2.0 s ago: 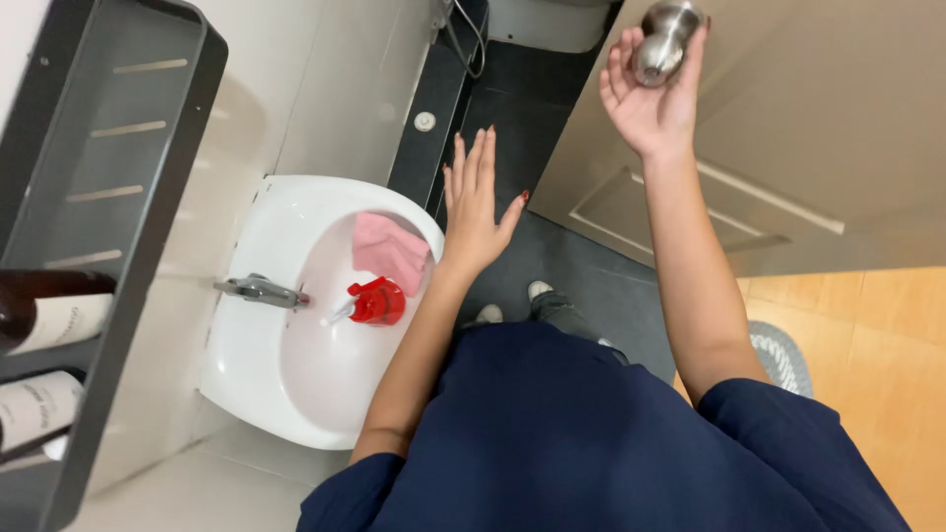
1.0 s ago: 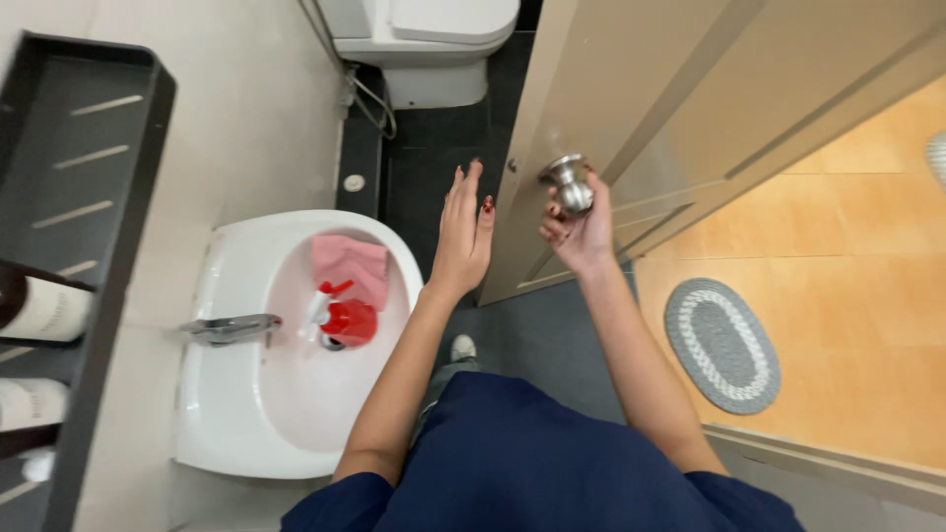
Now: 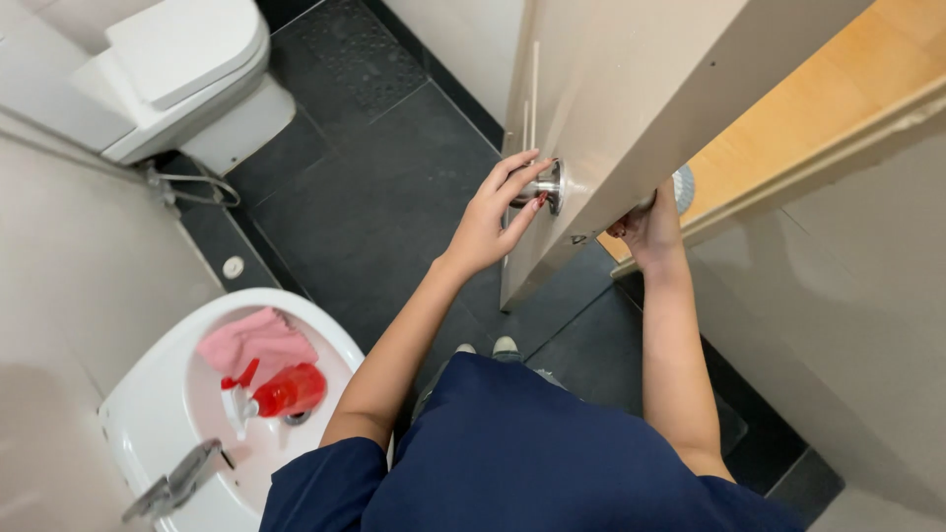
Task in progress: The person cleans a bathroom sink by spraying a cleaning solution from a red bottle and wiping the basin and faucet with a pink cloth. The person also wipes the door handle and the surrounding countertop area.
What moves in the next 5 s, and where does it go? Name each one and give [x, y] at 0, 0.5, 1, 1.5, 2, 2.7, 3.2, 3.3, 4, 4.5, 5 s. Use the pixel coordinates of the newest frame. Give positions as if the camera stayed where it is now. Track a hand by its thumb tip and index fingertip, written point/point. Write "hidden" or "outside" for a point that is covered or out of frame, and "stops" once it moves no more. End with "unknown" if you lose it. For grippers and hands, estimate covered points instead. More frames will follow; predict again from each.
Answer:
beige panel door with metal knob: [621, 96] [674, 41] outside outside outside outside outside stops
pink cloth: [254, 344] [254, 344] [254, 344] [254, 344] [254, 344] [254, 344] [254, 344] [254, 344] [254, 344] [254, 344] [304, 318]
left hand: [538, 204]/[551, 164] [659, 148]/[647, 103] [769, 92]/[744, 63] [874, 12]/[841, 6] outside outside [886, 12]/outside [844, 39]/outside [512, 195]/[503, 186] [349, 307]/[337, 297] [282, 381]/[240, 416]
right hand: [661, 163]/[621, 188] [756, 200]/[709, 211] [776, 84]/[745, 102] outside outside outside outside [886, 28]/[834, 22] [511, 182]/[492, 200] [343, 283]/[344, 303] [254, 319]/[236, 310]

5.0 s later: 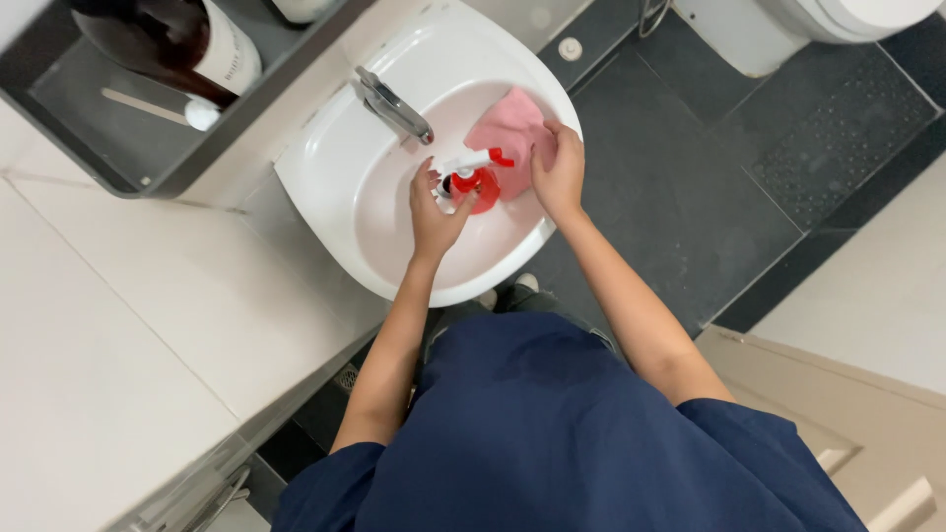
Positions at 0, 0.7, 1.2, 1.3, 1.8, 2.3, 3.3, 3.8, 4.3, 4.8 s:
red spray bottle: [475, 186] [483, 190] [459, 208] [465, 205] [565, 273] [624, 332] [768, 187] [806, 136] [741, 181] [702, 239]
pink cloth: [511, 139] [541, 176] [656, 256] [681, 285] [762, 430] [835, 500] outside outside [910, 0] [788, 43]
left hand: [470, 195]/[424, 157] [497, 179]/[492, 136] [497, 186]/[503, 172] [504, 185]/[515, 173] [729, 330]/[736, 315] [908, 457]/[893, 448] outside outside outside [866, 168]/[848, 173]
right hand: [540, 146]/[549, 123] [546, 171]/[555, 161] [708, 282]/[698, 255] [738, 326]/[733, 294] outside/[847, 479] outside outside outside outside outside/[853, 6]

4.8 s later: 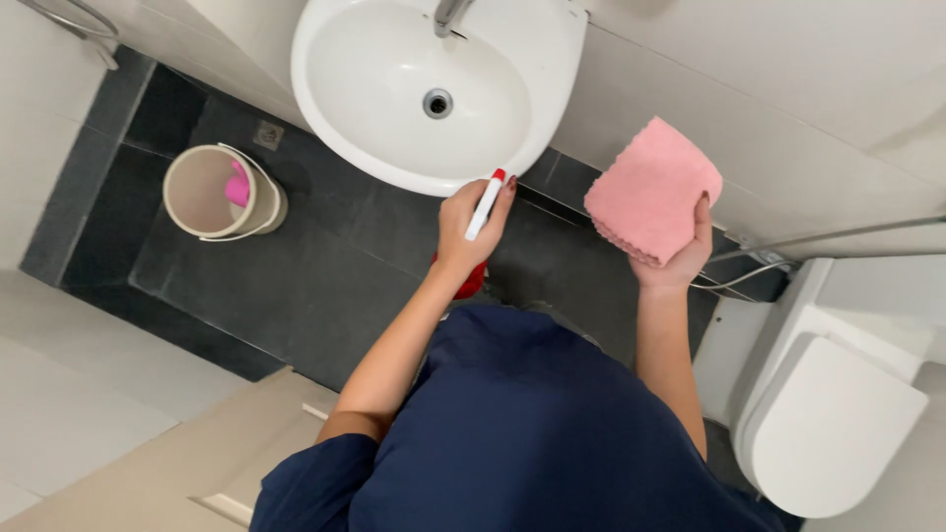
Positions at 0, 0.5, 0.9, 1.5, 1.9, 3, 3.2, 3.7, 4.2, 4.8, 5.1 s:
red spray bottle: [473, 263] [469, 208] [494, 189] [530, 164] [527, 164] [526, 187] [526, 185] [527, 189] [528, 190] [526, 196] [523, 201]
pink cloth: [652, 192] [640, 164] [599, 170] [561, 173] [554, 178] [552, 217] [552, 217] [551, 220] [547, 220] [536, 236] [536, 235]
left hand: [509, 184]/[504, 184] [495, 135]/[497, 156] [497, 112]/[508, 121] [532, 112]/[515, 97] [525, 109]/[533, 117] [510, 94]/[527, 120] [510, 90]/[525, 113] [514, 89]/[527, 121] [520, 93]/[526, 116] [526, 96]/[523, 123] [518, 102]/[518, 130]
right hand: [705, 199]/[679, 168] [688, 168]/[664, 138] [631, 163]/[608, 149] [575, 158]/[535, 154] [574, 156]/[530, 152] [569, 192]/[530, 189] [569, 193]/[534, 190] [568, 195]/[536, 191] [564, 192]/[530, 188] [557, 192]/[531, 188] [555, 195]/[523, 196]

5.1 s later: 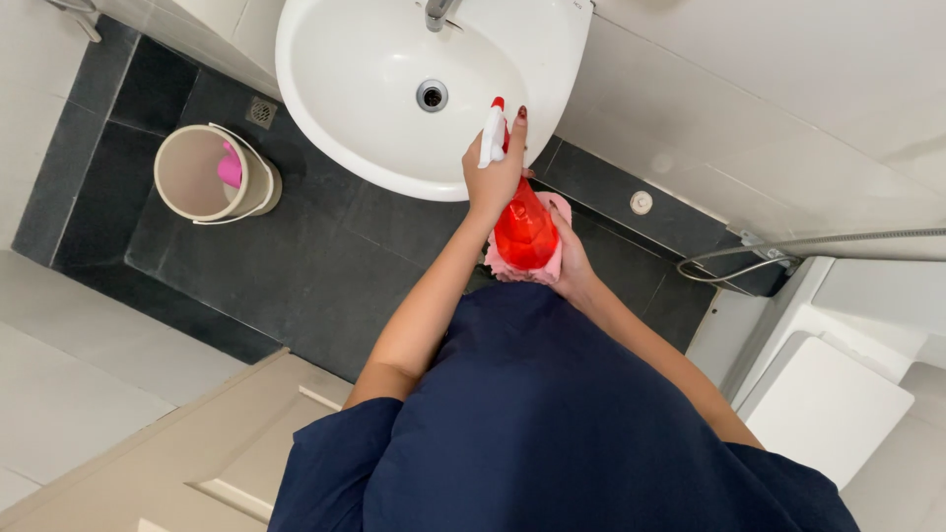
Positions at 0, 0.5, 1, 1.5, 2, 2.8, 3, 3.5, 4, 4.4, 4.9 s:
red spray bottle: [522, 216] [518, 227] [484, 255] [452, 288] [367, 250] [256, 118] [195, 32] outside outside outside outside
pink cloth: [534, 248] [532, 255] [509, 271] [484, 296] [406, 266] [302, 145] [326, 56] [386, 3] outside [476, 54] [374, 33]
left hand: [523, 115]/[521, 142] [514, 139]/[515, 152] [453, 183]/[453, 183] [404, 228]/[409, 225] [312, 179]/[329, 179] [206, 13]/[237, 39] outside outside outside outside outside
right hand: [556, 208]/[523, 205] [548, 215]/[524, 210] [513, 236]/[486, 238] [479, 265]/[454, 272] [401, 231]/[382, 239] [302, 115]/[294, 127] [324, 37]/[336, 55] outside outside [471, 46]/[502, 41] [365, 14]/[390, 58]

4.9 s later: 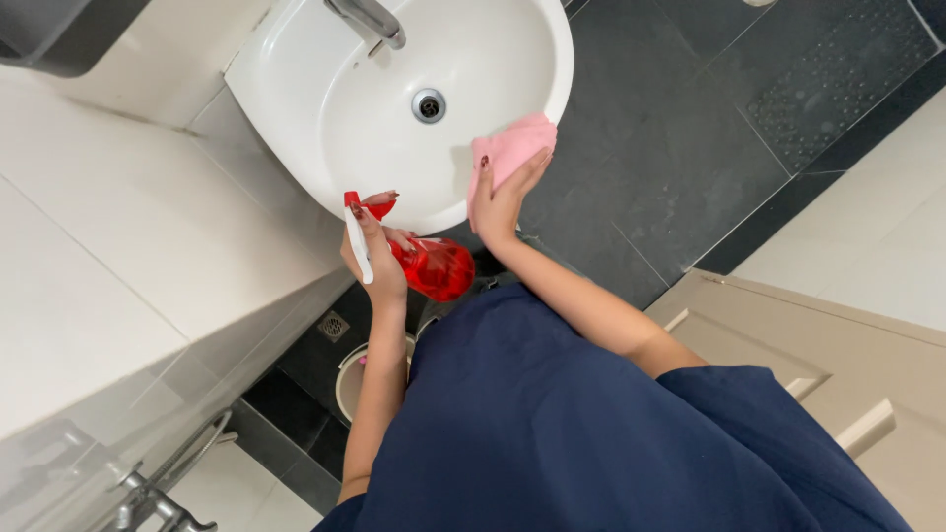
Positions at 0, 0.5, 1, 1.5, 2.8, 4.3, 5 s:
red spray bottle: [423, 263] [396, 261] [367, 271] [371, 277] [345, 317] [330, 316] [338, 301]
pink cloth: [510, 160] [552, 41] [539, 45] [455, 179] [347, 168] [283, 111] [341, 146]
left hand: [358, 213]/[384, 201] [329, 223]/[356, 208] [282, 251]/[302, 226] [291, 250]/[319, 232] [294, 296]/[313, 273] [294, 294]/[314, 272] [296, 281]/[319, 255]
right hand: [484, 163]/[545, 149] [555, 40]/[579, 23] [544, 45]/[552, 28] [439, 193]/[445, 164] [370, 213]/[326, 183] [285, 162]/[250, 120] [314, 175]/[325, 121]

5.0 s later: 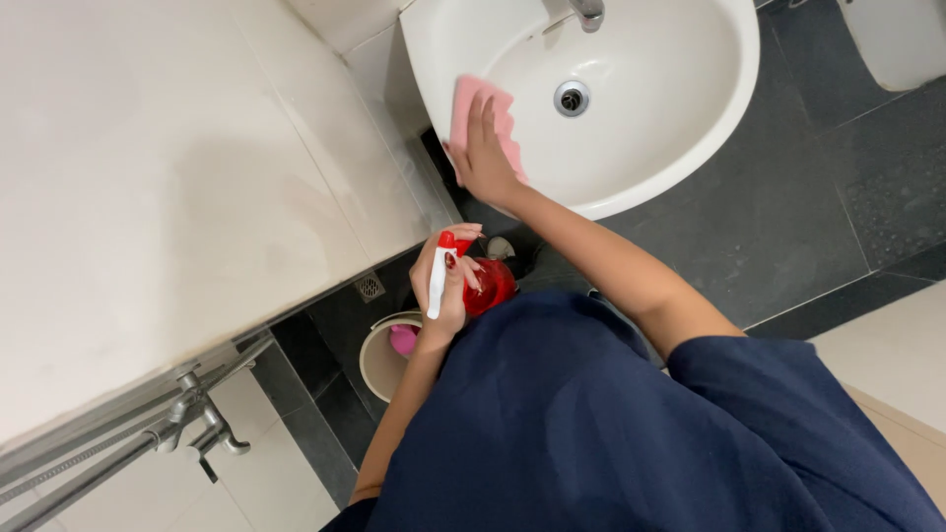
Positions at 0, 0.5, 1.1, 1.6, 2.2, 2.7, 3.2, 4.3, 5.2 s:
red spray bottle: [479, 284] [463, 284] [471, 286] [460, 302] [478, 289] [473, 289] [472, 290] [466, 276] [457, 273]
pink cloth: [485, 127] [481, 108] [478, 130] [521, 71] [533, 152] [505, 142] [464, 90] [450, 116] [536, 198]
left hand: [453, 254]/[469, 233] [436, 252]/[452, 234] [436, 260]/[456, 236] [431, 282]/[444, 261] [448, 259]/[464, 238] [440, 263]/[455, 240] [450, 264]/[462, 244] [445, 255]/[454, 230] [436, 244]/[450, 227]
right hand: [449, 147]/[479, 99] [456, 130]/[485, 85] [447, 156]/[468, 99] [541, 47]/[564, 35] [532, 158]/[530, 130] [481, 155]/[485, 124] [434, 127]/[427, 81] [434, 172]/[409, 145] [555, 202]/[533, 188]

